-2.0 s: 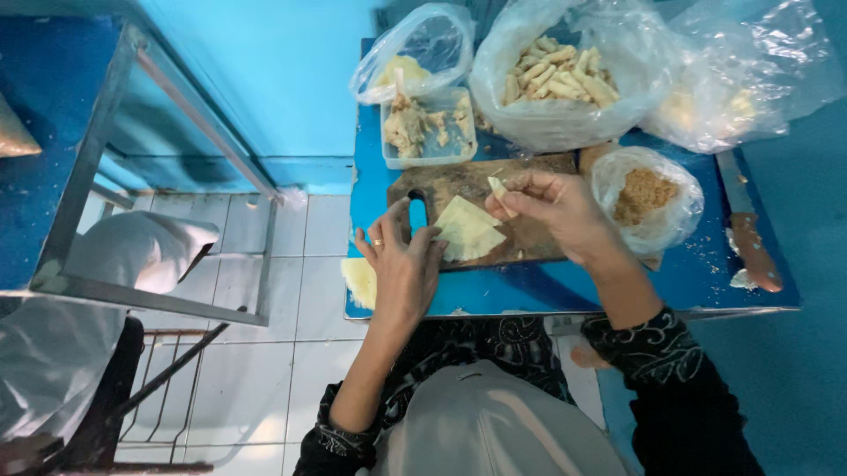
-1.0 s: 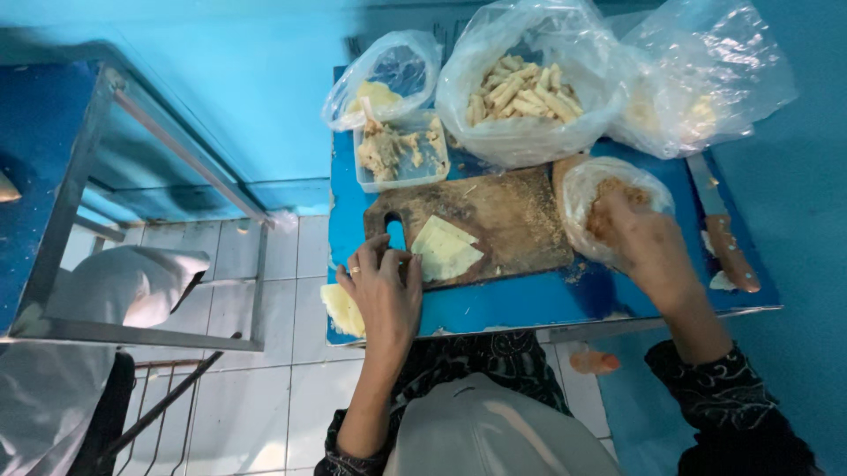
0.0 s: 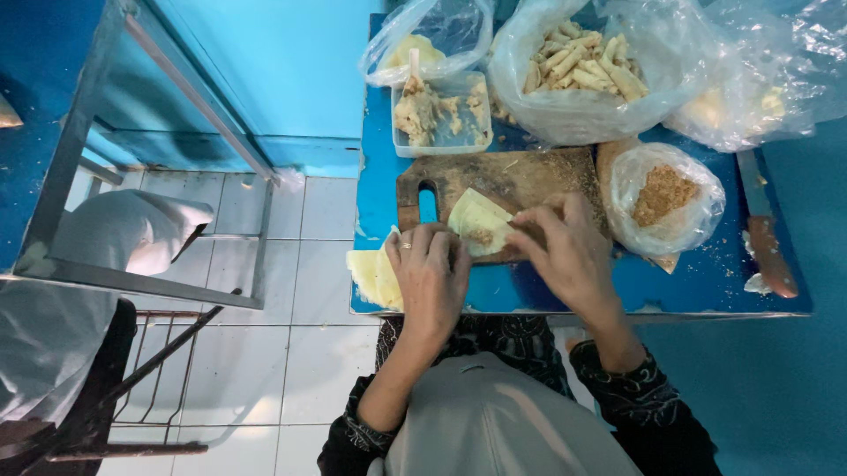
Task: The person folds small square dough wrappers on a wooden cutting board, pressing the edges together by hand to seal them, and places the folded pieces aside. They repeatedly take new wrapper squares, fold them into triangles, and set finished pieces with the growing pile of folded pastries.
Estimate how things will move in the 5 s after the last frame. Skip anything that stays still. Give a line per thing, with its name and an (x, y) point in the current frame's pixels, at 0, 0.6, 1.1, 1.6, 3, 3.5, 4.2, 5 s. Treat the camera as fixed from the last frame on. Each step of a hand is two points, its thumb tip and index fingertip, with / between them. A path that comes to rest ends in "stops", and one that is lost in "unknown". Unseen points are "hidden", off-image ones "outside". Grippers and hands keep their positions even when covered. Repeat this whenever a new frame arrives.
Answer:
pale yellow dough wrapper: (479, 230) (475, 230) (472, 230) (472, 230) (470, 234) (468, 228) (466, 220) (468, 217)
left hand: (463, 245)/(455, 245) (451, 246)/(440, 237) (446, 239)/(438, 234) (450, 244)/(446, 241) (448, 245)/(453, 234) (464, 246)/(455, 236) (461, 227)/(453, 225) (457, 219)/(451, 217)
right hand: (512, 235)/(525, 220) (503, 236)/(513, 224) (495, 239)/(505, 226) (487, 239)/(498, 226) (482, 265)/(479, 235) (476, 235)/(480, 228) (474, 228)/(481, 210) (480, 219)/(484, 208)

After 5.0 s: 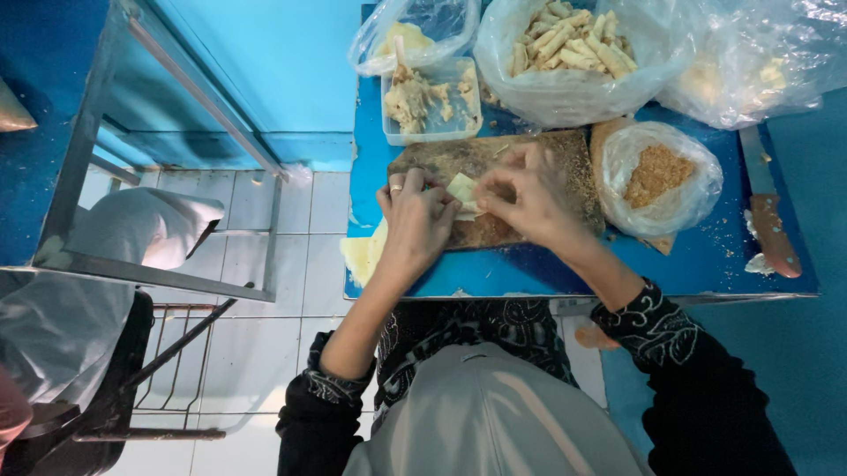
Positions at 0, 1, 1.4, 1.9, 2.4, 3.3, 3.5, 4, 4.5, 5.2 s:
pale yellow dough wrapper: (464, 204) (470, 190) (460, 180) (558, 111) hidden hidden hidden hidden hidden hidden
pale yellow dough wrapper: (462, 186) (462, 186) (462, 186) (462, 186) (462, 186) (473, 225) (460, 219) stops
left hand: (456, 207)/(450, 205) (460, 181)/(442, 178) (450, 163)/(431, 164) (444, 209)/(426, 194) (445, 208)/(440, 184) (445, 232)/(443, 218) (444, 238)/(443, 236) (438, 243)/(439, 233) (452, 246)/(454, 229) (450, 248)/(449, 237)
right hand: (479, 207)/(484, 195) (479, 180)/(493, 167) (471, 193)/(473, 172) (561, 125)/(578, 100) (646, 83)/(665, 67) (525, 214)/(532, 205) (463, 247)/(462, 239) (490, 263)/(493, 221) (491, 242)/(490, 225) (479, 249)/(476, 237)

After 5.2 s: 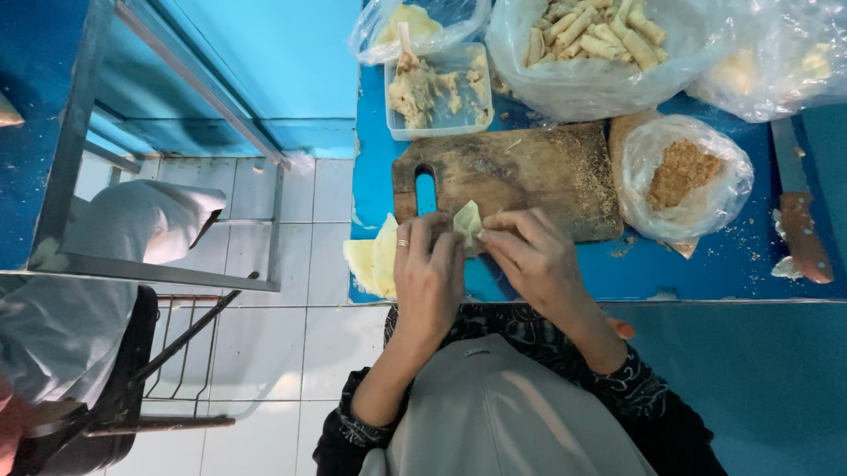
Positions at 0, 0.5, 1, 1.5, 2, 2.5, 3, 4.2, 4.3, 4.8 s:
pale yellow dough wrapper: (468, 225) (466, 225) (465, 218) (472, 214) (472, 213) (473, 203) (466, 190) (630, 9) hidden hidden
pale yellow dough wrapper: hidden hidden hidden hidden hidden hidden hidden (424, 238) (441, 230) (473, 219)
left hand: (457, 246)/(457, 236) (450, 251)/(455, 239) (454, 229)/(446, 218) (456, 218)/(451, 209) (457, 229)/(450, 223) (461, 197)/(442, 177) (452, 161)/(438, 145) (420, 225)/(407, 201) (436, 228)/(416, 190) (445, 226)/(444, 207)
right hand: (488, 247)/(485, 235) (474, 261)/(483, 238) (473, 232)/(483, 214) (480, 225)/(492, 215) (486, 227)/(492, 214) (482, 197)/(494, 182) (476, 195)/(477, 179) (636, 17)/outside (629, 38)/(640, 12) (481, 215)/(480, 166)

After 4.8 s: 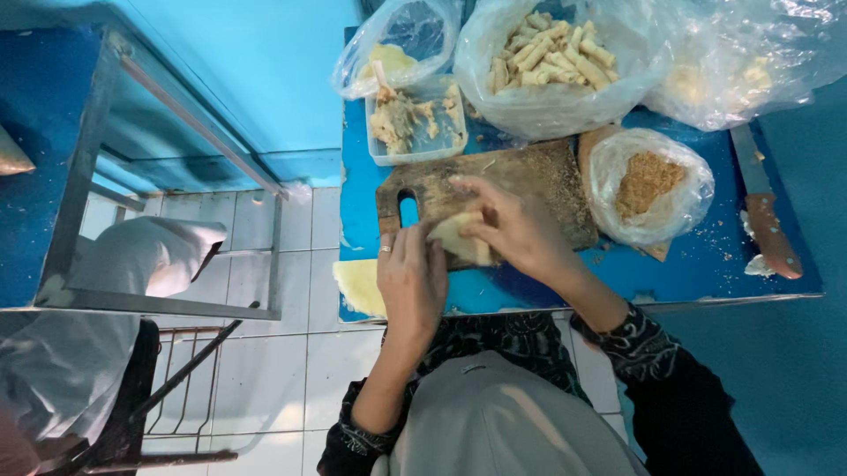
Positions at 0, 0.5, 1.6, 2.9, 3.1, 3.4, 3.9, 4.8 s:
pale yellow dough wrapper: hidden hidden hidden (508, 265) (496, 260) (504, 257) (455, 232) (449, 228)
pale yellow dough wrapper: (461, 237) (453, 231) (477, 259) (479, 266) (485, 258) (448, 269) (412, 263) (421, 258)
left hand: (434, 244)/(430, 226) (441, 246)/(435, 230) (467, 269)/(475, 265) (477, 273)/(476, 272) (485, 276)/(480, 272) (435, 268)/(435, 268) (407, 269)/(405, 265) (425, 267)/(371, 235)
right hand: (468, 233)/(464, 186) (476, 255)/(468, 226) (507, 267)/(514, 234) (521, 262)/(540, 234) (495, 276)/(518, 235) (522, 251)/(531, 207) (480, 264)/(487, 194) (467, 210)/(464, 181)

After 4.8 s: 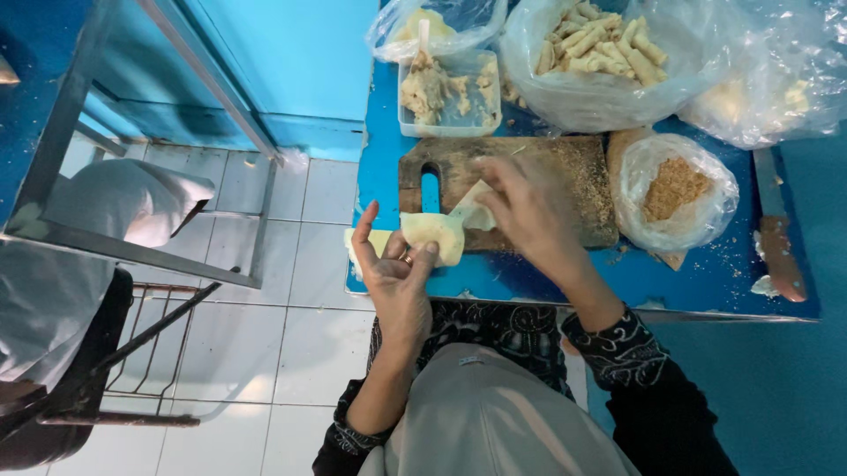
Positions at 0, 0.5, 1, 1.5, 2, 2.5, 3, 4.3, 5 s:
pale yellow dough wrapper: (474, 208) (490, 195) stops
pale yellow dough wrapper: (434, 237) (484, 241) (484, 222) stops
left hand: (431, 248)/(380, 208) (460, 238)/(451, 210) (457, 221)/(460, 197) (470, 228)/(466, 220) (479, 229)/(474, 218) (483, 228)/(478, 216) (480, 228)/(477, 216) (464, 239)/(464, 218) (435, 237)/(424, 225)
right hand: (481, 196)/(482, 166) (498, 238)/(502, 178) (490, 209)/(500, 159) (511, 170)/(479, 130) (492, 127)/(482, 116) (481, 116)/(470, 106) (488, 128)/(461, 125) (518, 209)/(491, 178) (626, 224)/(654, 194)

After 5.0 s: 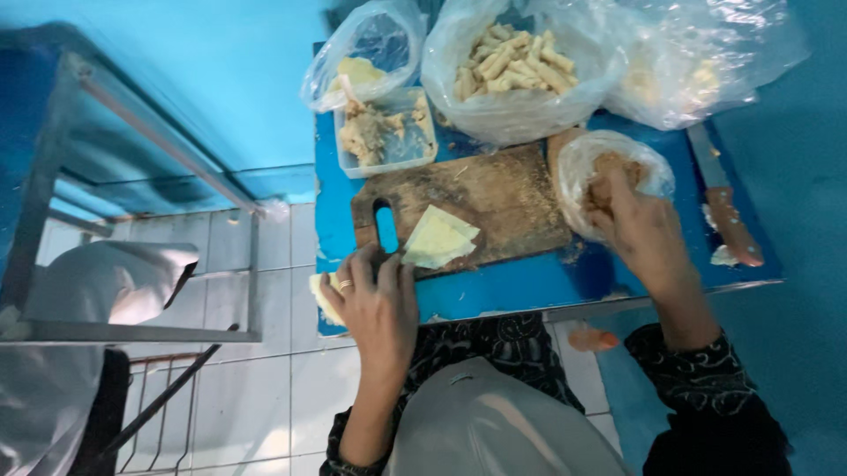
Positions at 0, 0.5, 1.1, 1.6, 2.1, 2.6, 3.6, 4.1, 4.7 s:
left hand: (407, 265)/(395, 256) (417, 261)/(413, 259) (417, 261)/(412, 259) (433, 252)/(436, 241) (440, 256)/(436, 240) (441, 258)/(437, 250) (437, 244)/(426, 247) (436, 258)/(427, 250) (432, 229)/(419, 217)
right hand: (593, 217)/(611, 184) (560, 198)/(589, 176) (452, 248)/(449, 230) (478, 247)/(481, 219) (481, 246)/(487, 225) (463, 245)/(470, 230) (457, 243)/(466, 231) (462, 245)/(461, 232) (450, 241)/(460, 228)

